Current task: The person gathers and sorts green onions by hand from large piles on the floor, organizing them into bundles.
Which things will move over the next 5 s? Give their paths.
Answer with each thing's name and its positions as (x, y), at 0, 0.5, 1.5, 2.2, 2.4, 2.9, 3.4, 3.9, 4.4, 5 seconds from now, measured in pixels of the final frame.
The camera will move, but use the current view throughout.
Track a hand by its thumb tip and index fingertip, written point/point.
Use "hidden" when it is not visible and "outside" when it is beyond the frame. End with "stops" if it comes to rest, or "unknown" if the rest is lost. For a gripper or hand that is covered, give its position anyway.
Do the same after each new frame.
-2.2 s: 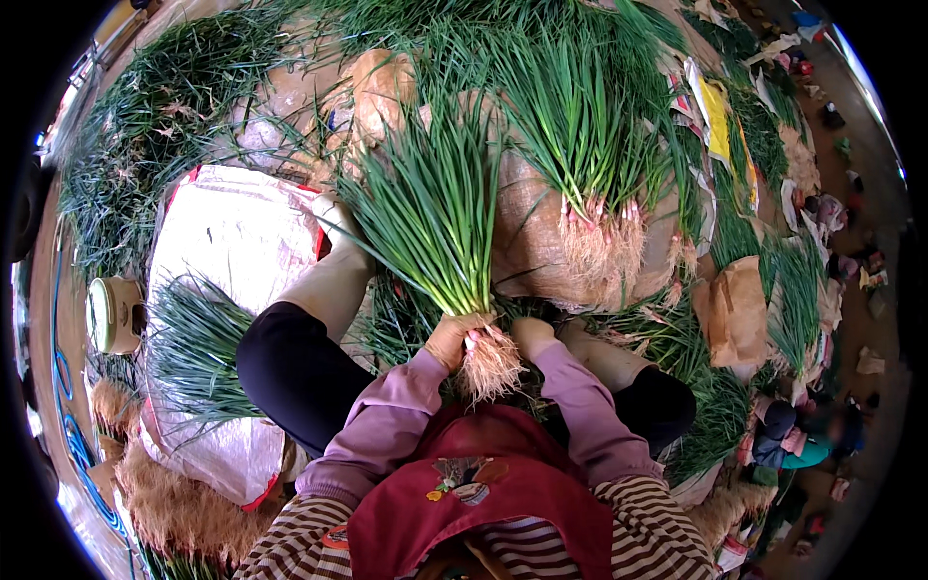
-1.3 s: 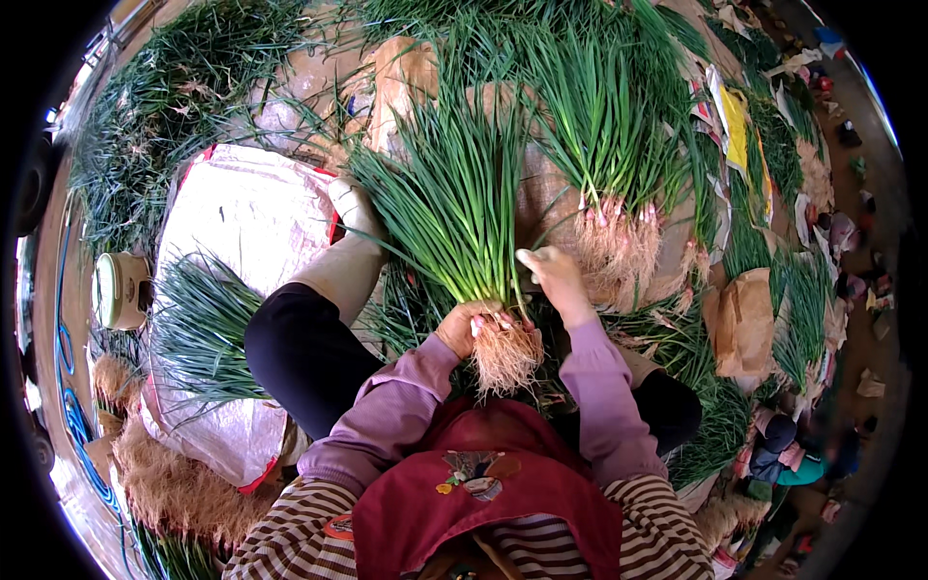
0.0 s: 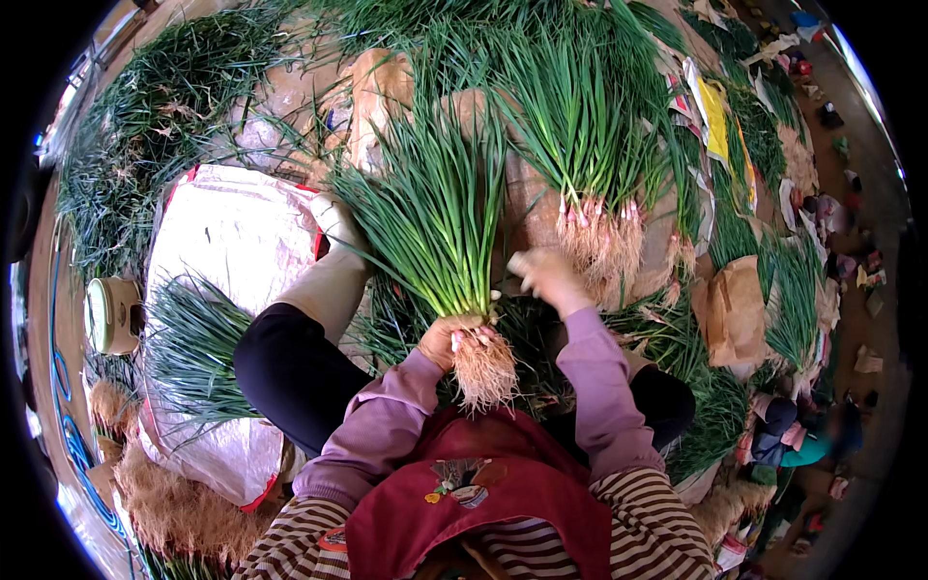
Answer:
left hand: (476, 321)/(492, 300) (477, 314)/(495, 295) (473, 311)/(494, 301) (475, 312)/(488, 311) (478, 313)/(493, 314) (469, 314)/(487, 310) (457, 316)/(480, 296) (473, 320)/(496, 306) (474, 309)/(489, 326) (468, 310)/(492, 293)
right hand: (521, 259)/(526, 265) (517, 281)/(521, 281) (524, 282)/(522, 300) (497, 310)/(502, 309) (501, 289)/(477, 302) (500, 292)/(495, 284) (514, 283)/(523, 284) (580, 188)/(599, 192) (500, 292)/(509, 299) (563, 248)/(566, 246)

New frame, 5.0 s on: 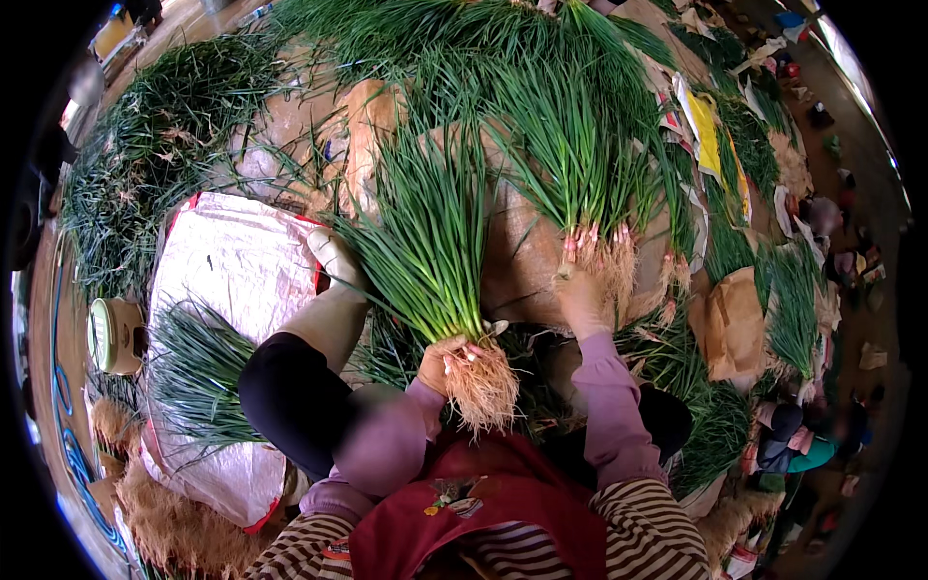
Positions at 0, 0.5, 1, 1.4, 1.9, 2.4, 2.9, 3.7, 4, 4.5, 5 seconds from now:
single green onion: hidden (571, 165) (508, 275) hidden hidden hidden hidden hidden hidden hidden hidden
single green onion: hidden hidden hidden hidden (511, 230) (500, 255) hidden hidden hidden hidden hidden
left hand: (462, 339)/(486, 322) (457, 341)/(484, 323) (472, 344)/(484, 348) (450, 344)/(468, 315) (467, 336)/(483, 322) (456, 340)/(468, 337) (441, 351)/(472, 335) (475, 338)/(492, 319) (446, 340)/(475, 329) (463, 334)/(485, 322) (461, 337)/(484, 332)
right hand: (556, 275)/(559, 273) (559, 212)/(567, 217) (507, 327)/(512, 330) (529, 322)/(539, 319) (503, 331)/(519, 331) (487, 312)/(491, 322) (518, 339)/(528, 344) (527, 338)/(533, 339) (556, 290)/(558, 290) (505, 356)/(510, 355) (505, 326)/(516, 336)

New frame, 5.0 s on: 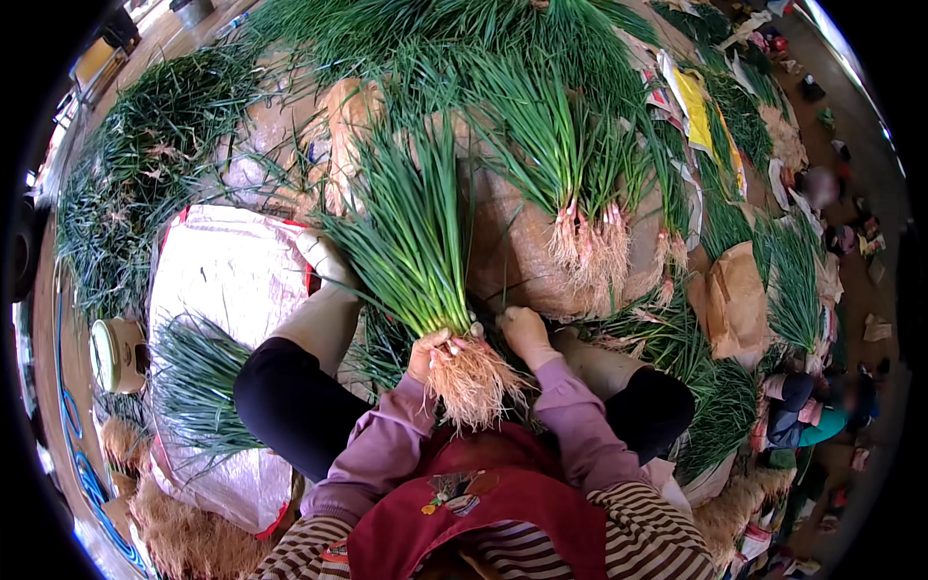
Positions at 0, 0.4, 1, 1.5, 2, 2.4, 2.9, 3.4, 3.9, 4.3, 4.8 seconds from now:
single green onion: hidden (561, 170) (479, 260) hidden hidden hidden hidden hidden hidden hidden hidden
single green onion: hidden hidden hidden hidden hidden hidden (560, 179) (539, 197) (483, 253) (466, 242) hidden
right hand: (496, 316)/(508, 324) (558, 217)/(560, 220) (486, 310)/(494, 311) (539, 259)/(547, 260) (499, 330)/(507, 333) (490, 323)/(496, 320) (547, 220)/(558, 224) (528, 268)/(535, 268) (485, 307)/(493, 307) (524, 261)/(533, 262) (497, 353)/(497, 354)

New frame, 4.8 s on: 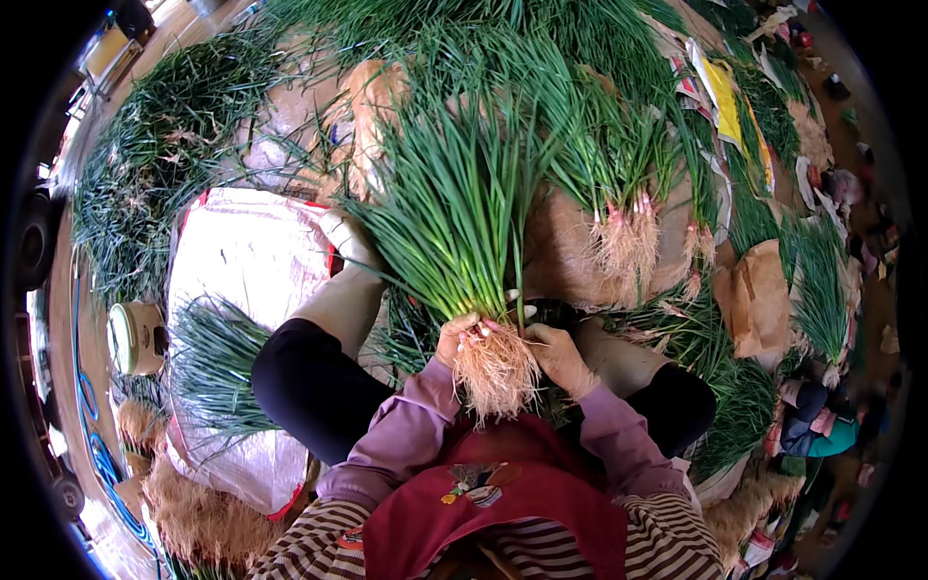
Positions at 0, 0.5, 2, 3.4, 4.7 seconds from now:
large bunch of green onions: (464, 261) (468, 261) (456, 260) (446, 248) (461, 267)
left hand: (486, 310)/(507, 294) (478, 317)/(498, 327) (465, 322)/(497, 310) (449, 320)/(477, 315) (473, 318)/(487, 322)
right hand: (521, 341)/(521, 341) (516, 288)/(514, 301) (613, 189)/(622, 204) (628, 169)/(617, 168) (513, 275)/(511, 279)

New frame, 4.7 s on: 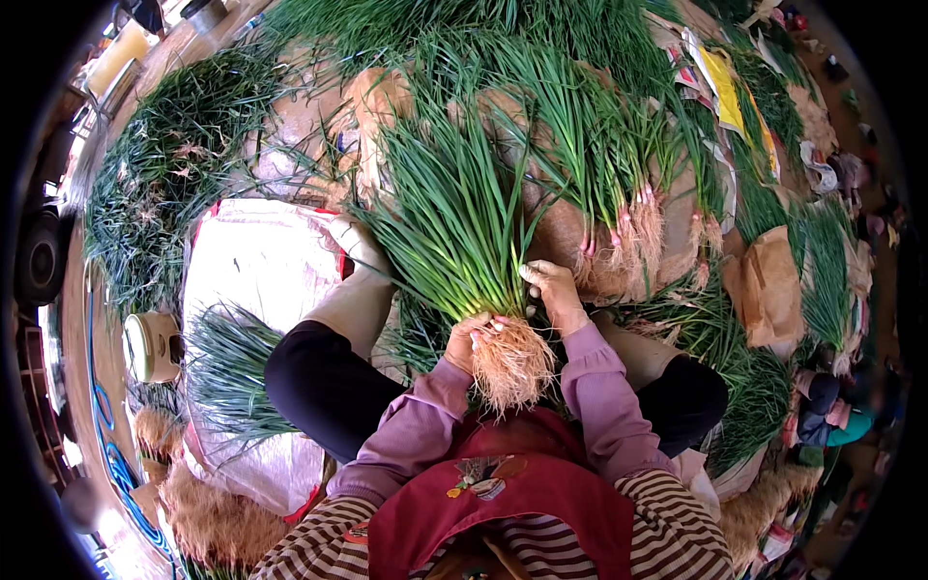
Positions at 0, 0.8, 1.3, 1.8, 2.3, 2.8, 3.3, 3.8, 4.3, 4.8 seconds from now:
single green onion: (522, 244) (501, 242) hidden hidden hidden hidden hidden hidden hidden hidden
single green onion: hidden hidden (561, 190) (523, 249) hidden hidden hidden hidden hidden hidden
single green onion: hidden hidden hidden (587, 193) (587, 193) (547, 224) hidden hidden hidden hidden
single green onion: hidden hidden hidden hidden hidden hidden hidden (569, 210) (534, 248) hidden
left hand: (483, 314)/(497, 318) (474, 319)/(506, 297) (479, 315)/(490, 321) (478, 313)/(498, 317) (478, 318)/(500, 317) (481, 315)/(498, 315) (475, 314)/(499, 314) (474, 309)/(508, 289) (475, 314)/(498, 317) (478, 317)/(514, 295)
right hand: (521, 271)/(520, 274) (532, 332)/(533, 329) (556, 243)/(565, 244) (540, 311)/(548, 304) (525, 280)/(532, 281) (550, 287)/(561, 289) (530, 286)/(535, 298) (582, 269)/(587, 269) (519, 293)/(520, 307) (626, 205)/(636, 211)

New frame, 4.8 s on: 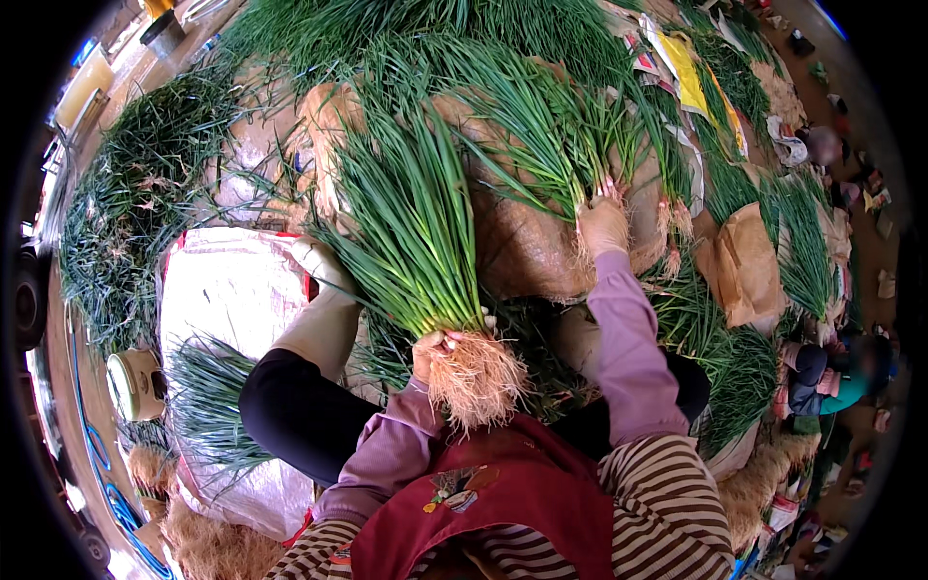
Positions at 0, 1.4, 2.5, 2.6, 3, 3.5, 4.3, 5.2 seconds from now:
single green onion: hidden (552, 197) (502, 234) (491, 247) (481, 257) (476, 265) hidden hidden
left hand: (438, 334)/(474, 306) (432, 343)/(469, 327) (430, 340)/(462, 336) (435, 340)/(450, 339) (443, 340)/(459, 335) (450, 339)/(468, 336) (441, 340)/(457, 338) (428, 342)/(476, 322)
right hand: (584, 200)/(595, 205) (520, 316)/(528, 305) (510, 237)/(502, 247) (499, 258)/(494, 267) (485, 275)/(491, 285) (498, 304)/(497, 304) (491, 288)/(476, 286) (557, 280)/(556, 281)

